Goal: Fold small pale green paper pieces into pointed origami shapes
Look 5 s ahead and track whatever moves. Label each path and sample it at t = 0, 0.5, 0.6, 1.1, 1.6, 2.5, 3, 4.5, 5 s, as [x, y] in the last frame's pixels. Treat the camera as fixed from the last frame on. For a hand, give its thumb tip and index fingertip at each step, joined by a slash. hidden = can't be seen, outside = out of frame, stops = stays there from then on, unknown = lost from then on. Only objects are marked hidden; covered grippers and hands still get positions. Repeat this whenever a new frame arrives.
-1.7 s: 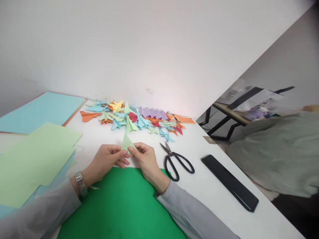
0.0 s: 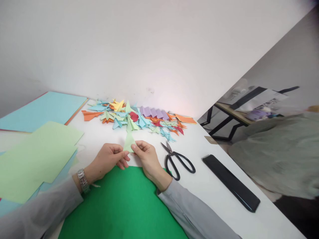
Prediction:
right hand: [131, 145]/[130, 146] [131, 145]/[131, 145] [131, 145]/[131, 145] [129, 147]/[130, 147] [128, 147]/[130, 148] [133, 142]/[135, 149] [129, 147]/[132, 154] [131, 146]/[135, 155] [129, 146]/[135, 155]

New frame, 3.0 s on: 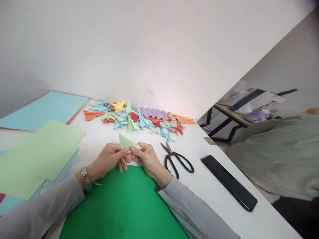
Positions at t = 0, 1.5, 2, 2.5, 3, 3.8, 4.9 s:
right hand: [130, 147]/[132, 154] [131, 146]/[135, 155] [130, 146]/[135, 154] [132, 145]/[136, 152] [127, 150]/[131, 156] [139, 138]/[143, 149] [139, 140]/[132, 162]

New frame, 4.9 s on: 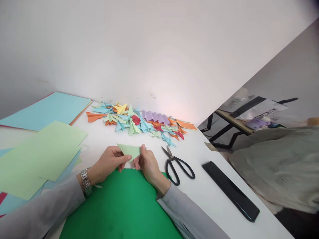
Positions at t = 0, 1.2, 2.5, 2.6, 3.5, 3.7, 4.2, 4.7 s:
left hand: [133, 157]/[130, 162] [130, 149]/[121, 156] [122, 137]/[122, 156] [119, 136]/[121, 157] [130, 149]/[122, 164] [134, 160]/[131, 168] [135, 162]/[129, 173] [134, 162]/[128, 170]
right hand: [141, 144]/[133, 166] [125, 164]/[128, 173] [130, 155]/[129, 165] [129, 154]/[128, 164] [132, 149]/[132, 165] [132, 150]/[135, 170] [133, 149]/[135, 168] [144, 142]/[136, 168]

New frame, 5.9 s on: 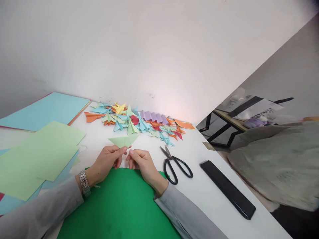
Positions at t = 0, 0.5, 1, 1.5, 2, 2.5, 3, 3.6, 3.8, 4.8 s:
small pale green folded paper: [125, 141] [127, 145] [130, 150] [130, 151] [128, 155] [129, 154] [127, 148] [128, 143] [128, 147] [126, 144]
left hand: [128, 147]/[121, 164] [126, 146]/[116, 164] [124, 143]/[115, 161] [120, 139]/[118, 153] [130, 154]/[122, 163] [130, 152]/[121, 160] [130, 155]/[122, 163] [130, 150]/[123, 159] [131, 152]/[123, 161] [127, 146]/[130, 142]
right hand: [130, 149]/[126, 161] [126, 154]/[127, 160] [124, 155]/[127, 169] [124, 157]/[128, 170] [120, 163]/[126, 175] [123, 159]/[128, 175] [131, 149]/[130, 161] [146, 142]/[136, 149] [138, 144]/[135, 159] [134, 153]/[127, 149]

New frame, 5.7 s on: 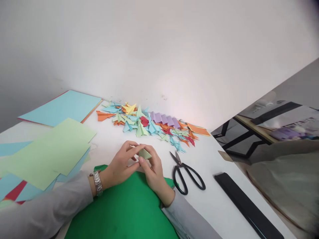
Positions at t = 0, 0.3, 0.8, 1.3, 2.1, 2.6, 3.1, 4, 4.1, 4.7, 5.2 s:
small pale green folded paper: [144, 154] [145, 156] [140, 157] [137, 159] [140, 156] [140, 154] [144, 156] [145, 159] [145, 159] [142, 157] [142, 156]
left hand: [139, 160]/[147, 145] [140, 163]/[150, 148] [138, 163]/[150, 151] [131, 159]/[142, 153] [132, 157]/[146, 153] [133, 158]/[145, 152] [134, 163]/[147, 151] [135, 169]/[150, 153] [135, 169]/[150, 154] [134, 164]/[148, 152] [134, 164]/[148, 151]
right hand: [140, 157]/[138, 146] [138, 162]/[139, 143] [137, 165]/[139, 146] [139, 162]/[139, 144] [143, 161]/[146, 143] [141, 162]/[141, 144] [145, 158]/[136, 152] [145, 156]/[140, 147] [147, 155]/[140, 147] stops

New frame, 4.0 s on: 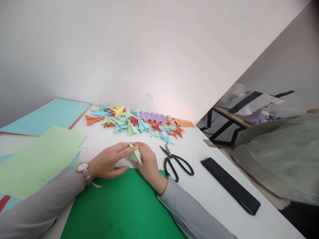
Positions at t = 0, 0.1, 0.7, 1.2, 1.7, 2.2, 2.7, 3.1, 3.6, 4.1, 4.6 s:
small pale green folded paper: [135, 155] [135, 155] [132, 153] [132, 152] [131, 151] [131, 151] [133, 152] [128, 154] [124, 156] [126, 152] [125, 155]
left hand: [126, 165]/[139, 147] [126, 165]/[138, 148] [125, 161]/[136, 147] [125, 160]/[137, 146] [124, 158]/[136, 146] [126, 153]/[131, 145] [129, 150]/[128, 151] [128, 150]/[125, 150] [127, 146]/[123, 150] [129, 150]/[125, 149] [126, 143]/[125, 149]
right hand: [135, 152]/[130, 145] [137, 151]/[130, 144] [138, 151]/[131, 145] [139, 150]/[131, 144] [136, 148]/[136, 139] [128, 155]/[134, 141] [127, 154]/[128, 153] [123, 154]/[130, 156] [122, 157]/[129, 161] [123, 155]/[126, 157] [122, 155]/[127, 160]

